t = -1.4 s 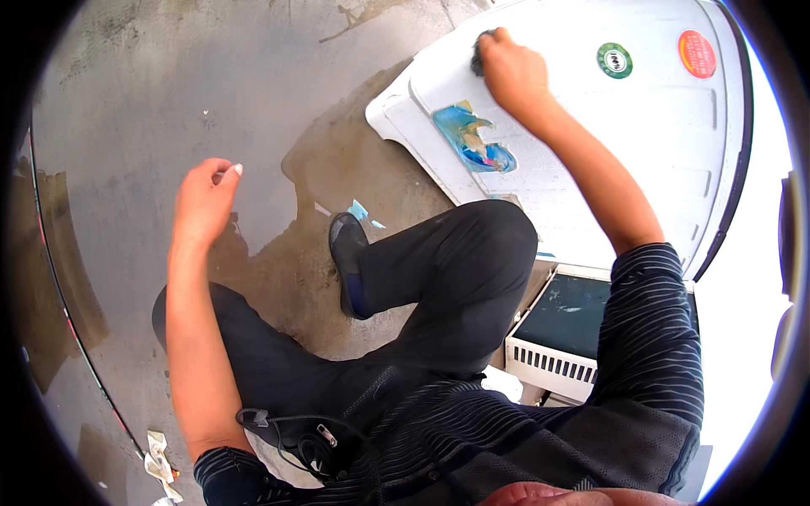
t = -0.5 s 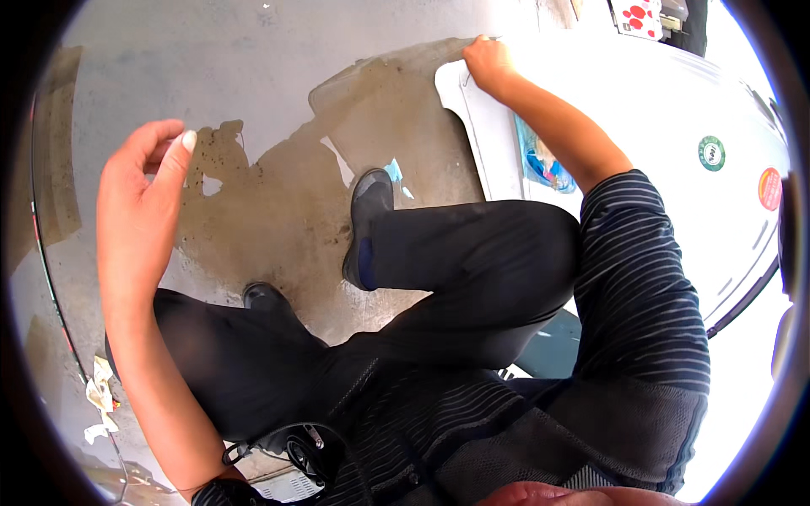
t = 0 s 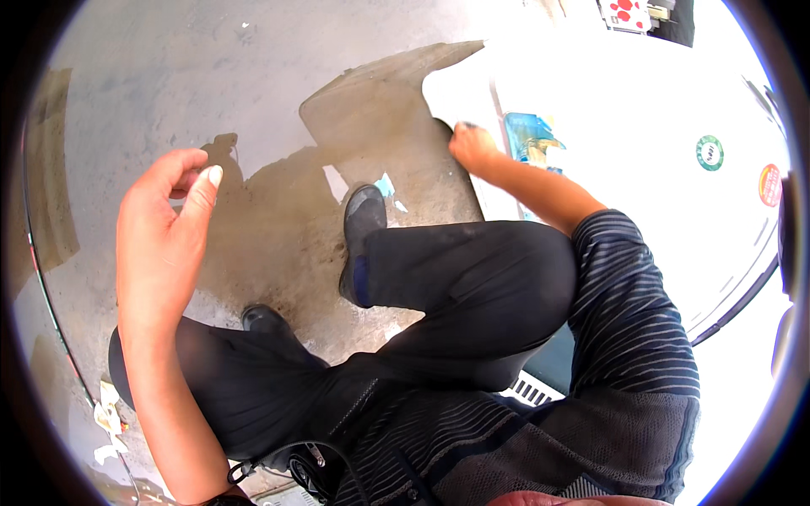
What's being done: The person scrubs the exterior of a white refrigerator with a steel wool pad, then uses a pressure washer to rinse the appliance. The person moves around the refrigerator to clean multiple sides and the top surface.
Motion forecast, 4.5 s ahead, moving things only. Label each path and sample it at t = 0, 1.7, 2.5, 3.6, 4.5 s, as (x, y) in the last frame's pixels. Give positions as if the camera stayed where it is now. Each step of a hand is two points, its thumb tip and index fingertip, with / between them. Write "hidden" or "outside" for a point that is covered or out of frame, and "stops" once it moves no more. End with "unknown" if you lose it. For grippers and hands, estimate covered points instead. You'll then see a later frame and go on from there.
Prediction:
grey steel wool pad: (466, 128) (474, 193) (505, 265) (495, 191) (748, 214)
left hand: (207, 176)/(196, 163) (249, 139)/(238, 132) (90, 197)/(102, 206) (213, 136)/(205, 147) (222, 148)/(214, 152)
right hand: (465, 151)/(463, 146) (469, 196)/(468, 196) (483, 241)/(480, 240) (496, 193)/(494, 193) (738, 209)/(750, 216)

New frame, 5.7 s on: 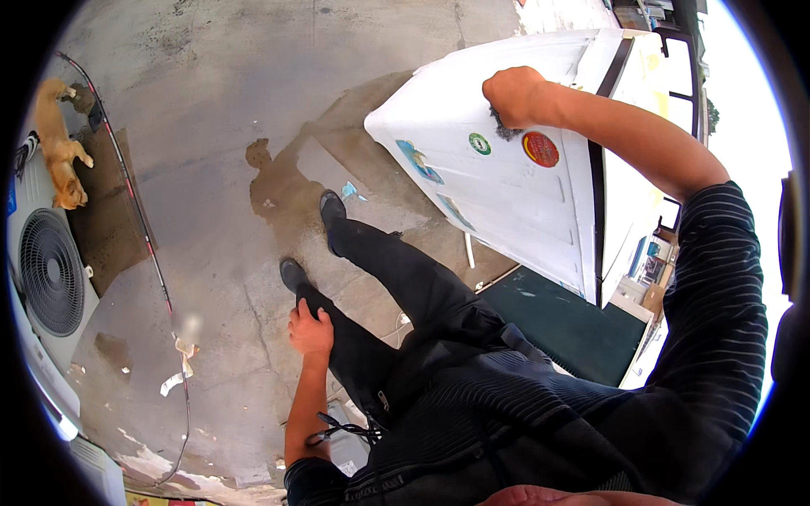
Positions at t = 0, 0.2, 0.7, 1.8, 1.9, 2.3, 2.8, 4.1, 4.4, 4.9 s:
grey steel wool pad: (504, 124) (536, 122) (509, 121) hidden hidden hidden (368, 128) hidden hidden hidden
left hand: (321, 310)/(303, 298) (320, 296)/(284, 282) (228, 133)/(196, 102) (206, 39)/(195, 23) (207, 35)/(198, 17) (213, 24)/(208, 8) (214, 6)/outside (221, 20)/(218, 7) (217, 24)/(214, 10) (212, 34)/(206, 21)
right hand: (516, 109)/(512, 102) (549, 110)/(544, 103) (519, 113)/(517, 110) (401, 106)/(400, 107) (419, 84)/(418, 87) (389, 116)/(387, 119) (367, 133)/(366, 136) (390, 120)/(388, 121) (374, 136)/(373, 138) (406, 112)/(403, 114)

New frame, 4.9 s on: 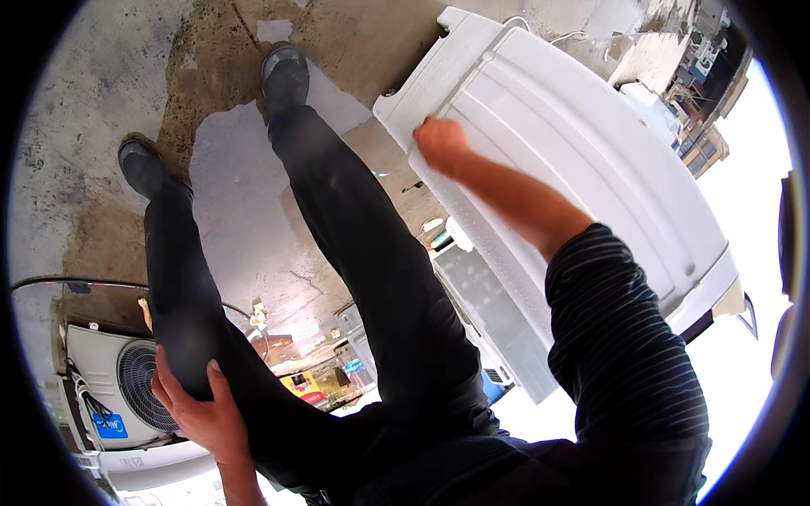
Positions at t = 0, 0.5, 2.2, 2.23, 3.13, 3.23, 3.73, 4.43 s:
grey steel wool pad: hidden hidden hidden hidden (613, 127) (611, 107) hidden hidden
left hand: (205, 371)/(160, 349) (201, 374)/(158, 354) (175, 405)/(164, 388) (178, 405)/(168, 387) unknown
right hand: (439, 141)/(433, 137) (440, 152)/(434, 148) (639, 134)/(635, 126) (628, 123)/(622, 115) (614, 163)/(607, 150) (608, 140)/(602, 127) (602, 96)/(590, 85) (664, 148)/(656, 143)

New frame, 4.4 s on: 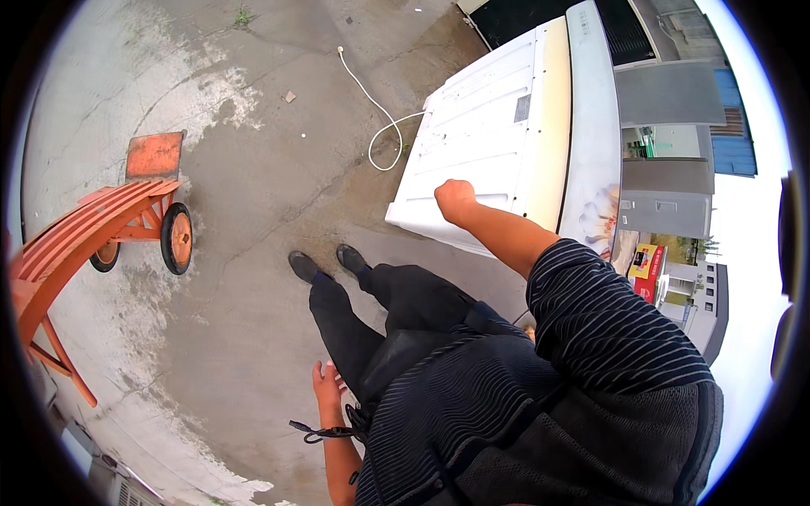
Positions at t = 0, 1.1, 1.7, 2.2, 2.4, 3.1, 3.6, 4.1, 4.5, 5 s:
grey steel wool pad: hidden (410, 178) (425, 139) (430, 133) (412, 199) (411, 162) (452, 129) (448, 123) (480, 105) (483, 82)
left hand: (327, 363)/(320, 362) (323, 129)/(314, 144) (318, 93)/(316, 97) (311, 89)/(312, 92) (306, 87)/(305, 91) (315, 91)/(317, 95) (317, 95)/(319, 99) (314, 103)/(317, 106) (319, 109)/(323, 113) (327, 112)/(330, 114)
right hand: (451, 205)/(449, 203) (405, 189)/(403, 189) (414, 149)/(414, 151) (419, 148)/(418, 150) (403, 205)/(403, 207) (408, 168)/(406, 169) (457, 135)/(453, 135) (454, 127)/(452, 126) (484, 105)/(481, 105) (485, 83)/(485, 83)

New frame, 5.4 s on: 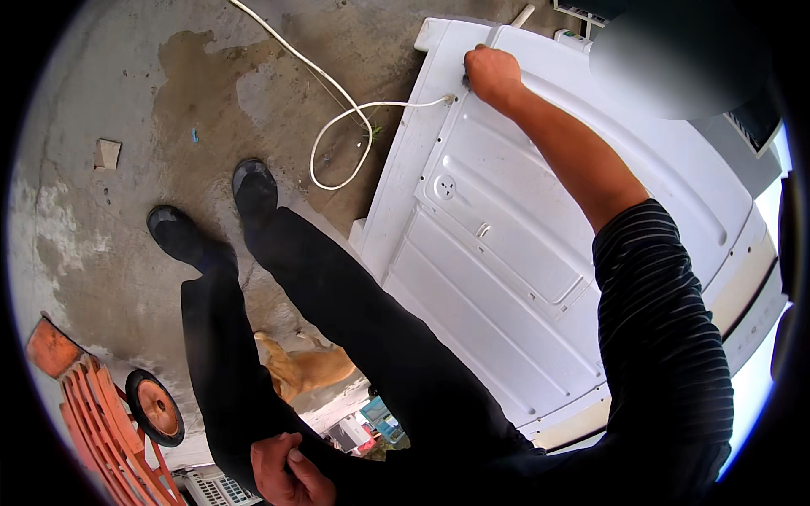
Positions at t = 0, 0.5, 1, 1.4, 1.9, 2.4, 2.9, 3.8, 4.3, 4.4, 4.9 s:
grey steel wool pad: (470, 76) (431, 38) (494, 140) (574, 303) (525, 396) (472, 433) (563, 352) (574, 372) (568, 351) (560, 364) (423, 391)
left hand: (288, 448)/(288, 433) (257, 452)/(249, 431) (308, 472)/(299, 456) outside unknown
right hand: (482, 69)/(477, 67) (434, 42)/(431, 41) (508, 150)/(506, 144) (584, 319)/(586, 296) (528, 408)/(529, 396) (481, 435)/(475, 435) (566, 360)/(565, 355) (570, 378)/(570, 372) (563, 358)/(562, 354) (555, 365)/(555, 361) (424, 397)/(420, 397)

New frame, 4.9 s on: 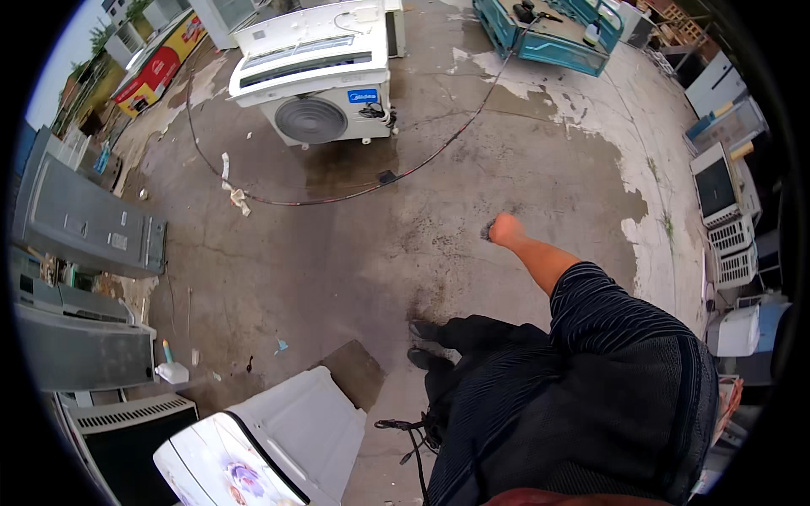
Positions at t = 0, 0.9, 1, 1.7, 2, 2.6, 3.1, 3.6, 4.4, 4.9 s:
grey steel wool pad: (490, 231) (614, 267) (615, 250) (619, 127) (594, 62) (578, 41) (578, 41) hidden hidden hidden
black pressure washer gun with hose: (545, 16) (545, 16) (545, 16) (545, 16) (545, 16) (560, 18) outside outside (558, 63) (581, 94)
left hand: (397, 460)/(401, 457) (437, 235)/(435, 241) (441, 205)/(440, 209) (516, 45)/(512, 49) (540, 27)/(535, 29) (550, 23)/(548, 25) (572, 9)/(575, 14) (592, 47)/(582, 49) (636, 183)/(631, 189) (588, 91)/(574, 96)
right hand: (498, 231)/(503, 230) (619, 267)/(619, 275) (619, 252)/(619, 258) (623, 126)/(625, 131) (598, 63)/(599, 65) (575, 40)/(576, 44) outside outside (571, 65)/(567, 65) (587, 98)/(580, 99)

